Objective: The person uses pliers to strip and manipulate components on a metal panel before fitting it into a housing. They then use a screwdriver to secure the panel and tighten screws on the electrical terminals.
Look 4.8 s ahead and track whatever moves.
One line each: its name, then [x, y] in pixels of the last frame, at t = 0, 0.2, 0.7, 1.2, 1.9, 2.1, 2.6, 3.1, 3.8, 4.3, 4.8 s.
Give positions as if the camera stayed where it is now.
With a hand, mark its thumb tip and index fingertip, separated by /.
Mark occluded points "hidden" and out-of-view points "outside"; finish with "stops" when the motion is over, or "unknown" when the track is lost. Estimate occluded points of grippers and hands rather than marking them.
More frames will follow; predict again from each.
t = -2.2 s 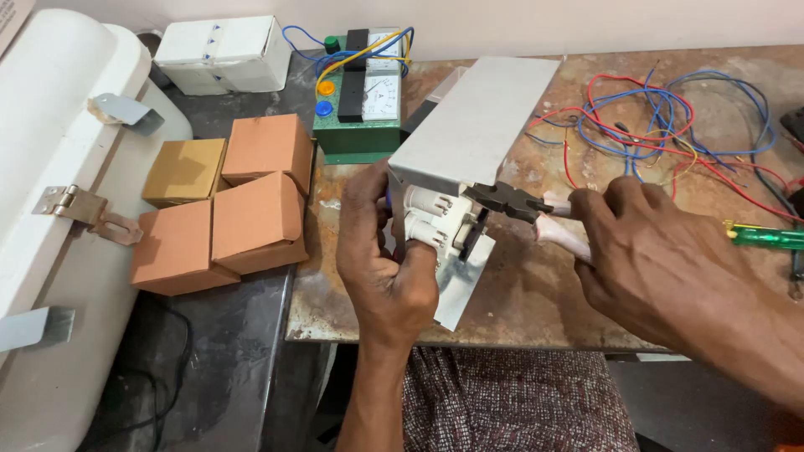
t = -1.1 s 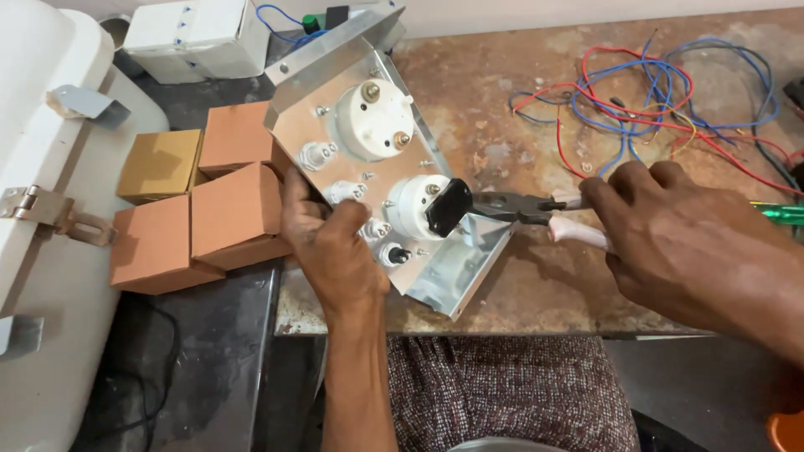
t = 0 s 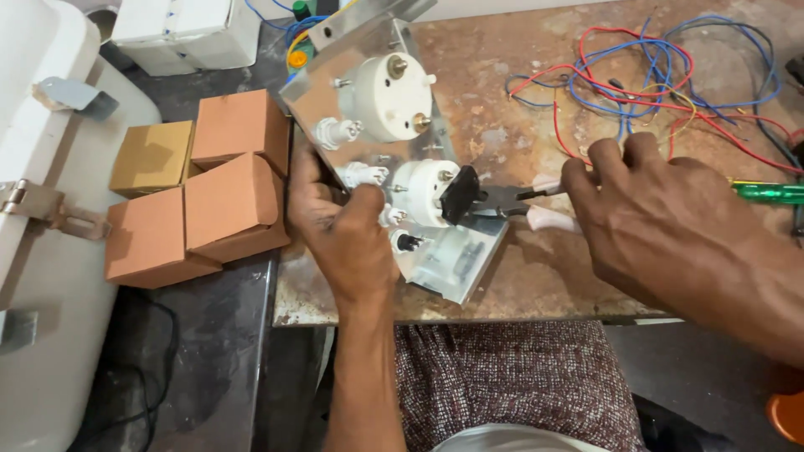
left hand: [371, 186]/[354, 123] [373, 189]/[356, 126] [372, 188]/[359, 129] [384, 190]/[365, 128] [362, 192]/[336, 132] [364, 189]/[352, 143] [363, 189]/[344, 137] [369, 178]/[350, 119] [373, 168]/[359, 114] [380, 163]/[366, 107] [394, 151]/[378, 100]
right hand: [612, 217]/[613, 177] [587, 235]/[592, 200] [592, 240]/[605, 204] [579, 251]/[560, 235] [695, 204]/[620, 178] [667, 176]/[626, 160] [636, 238]/[632, 206] [634, 183]/[611, 124] [606, 164]/[597, 110] [610, 204]/[615, 185] [626, 212]/[609, 162]

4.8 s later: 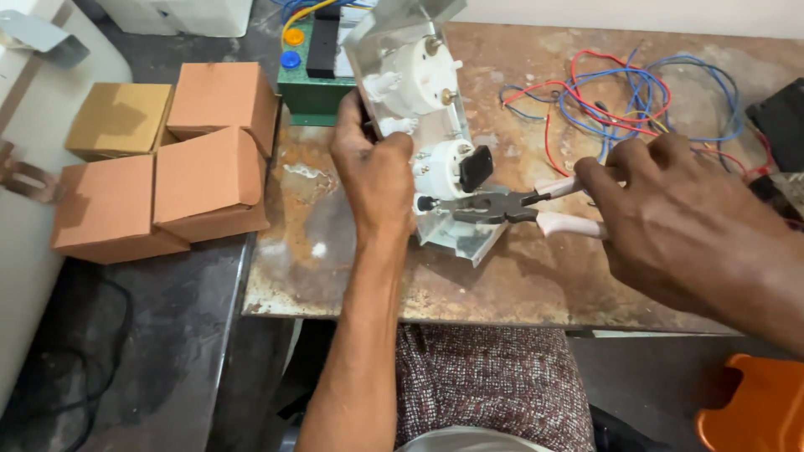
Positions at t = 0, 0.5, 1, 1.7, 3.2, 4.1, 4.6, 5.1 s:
left hand: [404, 136]/[394, 83] [418, 131]/[403, 76] [422, 141]/[396, 74] [430, 137]/[400, 68] [401, 162]/[383, 93] [424, 161]/[417, 84] [428, 156]/[405, 80] [433, 169]/[415, 82]
right hand: [616, 220]/[604, 172] [606, 224]/[608, 164] [610, 226]/[623, 200] [595, 259]/[603, 215] [672, 196]/[671, 126] [622, 187]/[650, 167] [622, 238]/[616, 173] [601, 219]/[633, 155]

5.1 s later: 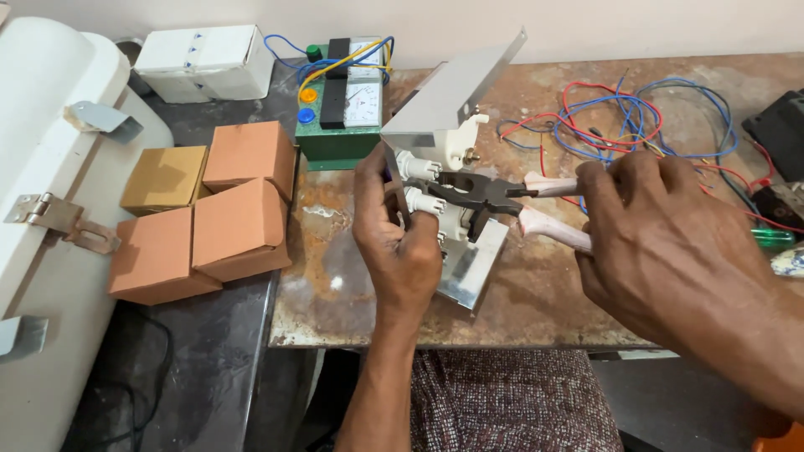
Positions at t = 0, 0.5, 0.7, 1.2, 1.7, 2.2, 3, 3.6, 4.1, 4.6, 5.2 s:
left hand: [421, 209]/[397, 138] [419, 211]/[408, 152] [405, 212]/[390, 150] [420, 207]/[406, 150] [429, 212]/[418, 143] [428, 210]/[418, 142] [384, 221]/[368, 162] [394, 217]/[370, 155] [429, 195]/[399, 143] [440, 195]/[404, 138] [441, 205]/[415, 147]
right hand: [584, 243]/[607, 182] [576, 277]/[572, 264] [601, 282]/[587, 258] [623, 190]/[628, 124] [633, 183]/[643, 150] [625, 194]/[638, 159] [588, 232]/[621, 211] [556, 216]/[566, 192] [452, 233]/[451, 213] [463, 239]/[463, 210] [469, 237]/[471, 214]

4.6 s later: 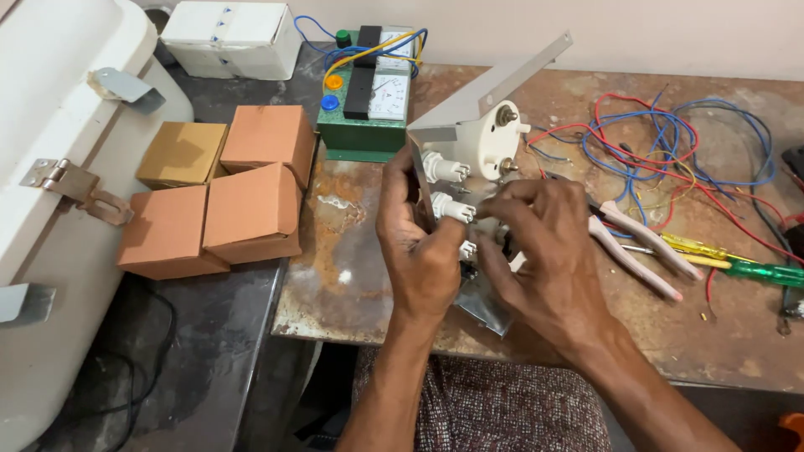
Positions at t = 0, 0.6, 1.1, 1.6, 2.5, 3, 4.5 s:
left hand: [465, 194]/[433, 131] [465, 203]/[444, 142] [464, 211]/[446, 140] [466, 219]/[447, 141] [474, 210]/[457, 139] [473, 213]/[461, 144] [477, 217]/[466, 138]
right hand: [482, 241]/[486, 211] [489, 238]/[494, 216] [491, 242]/[497, 211] [492, 233]/[502, 214] [498, 234]/[505, 215] [500, 234]/[506, 215] [503, 239]/[512, 219]

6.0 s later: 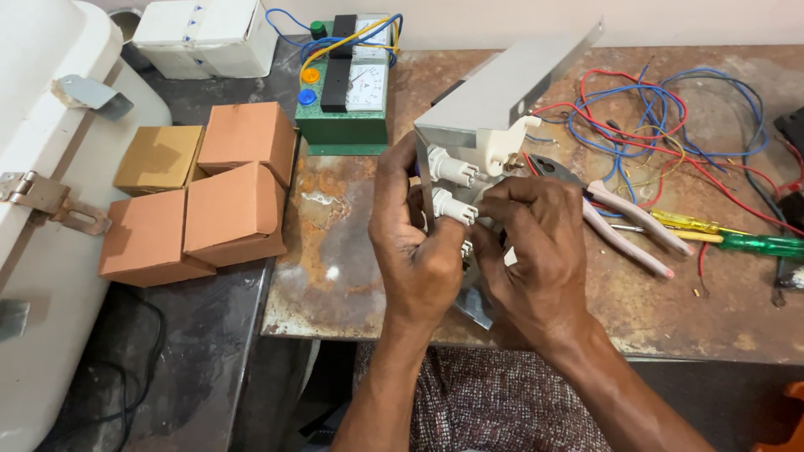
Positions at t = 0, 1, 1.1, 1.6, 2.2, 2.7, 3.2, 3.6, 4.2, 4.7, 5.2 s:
left hand: [450, 207]/[431, 134] [406, 199]/[378, 132] [410, 196]/[385, 134] [425, 203]/[402, 133] [432, 198]/[414, 139] [433, 208]/[419, 138] [429, 204]/[416, 135] [443, 207]/[433, 143] [442, 215]/[427, 148] [438, 217]/[423, 149] [435, 213]/[417, 143]
right hand: [480, 229]/[484, 209] [539, 245]/[549, 245] [532, 251]/[543, 251] [462, 226]/[463, 196] [457, 225]/[462, 202] [459, 228]/[469, 201] [505, 192]/[518, 176] [470, 134]/[487, 122] [445, 138]/[461, 121] [501, 144]/[508, 118] [463, 239]/[470, 205]

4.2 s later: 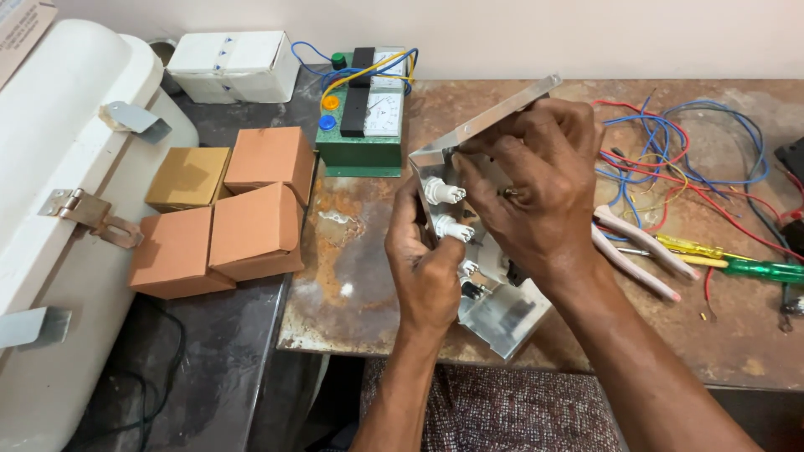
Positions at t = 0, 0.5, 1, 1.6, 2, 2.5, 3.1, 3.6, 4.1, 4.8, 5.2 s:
left hand: [456, 234]/[443, 172] [452, 236]/[440, 173] [449, 233]/[434, 167] [451, 234]/[435, 168] [448, 240]/[433, 171] [453, 241]/[442, 174] [425, 233]/[409, 177] [402, 239]/[378, 175] [427, 245]/[416, 181] [441, 229]/[419, 172] [441, 227]/[417, 172]
right hand: [461, 163]/[476, 149] [513, 170]/[519, 147] [475, 258]/[483, 225] [474, 257]/[484, 231] [502, 199]/[511, 185] [453, 165]/[465, 150] [575, 182]/[570, 167] [566, 275]/[566, 263] [562, 228]/[562, 216] [448, 169]/[452, 150] [443, 173]/[450, 156]

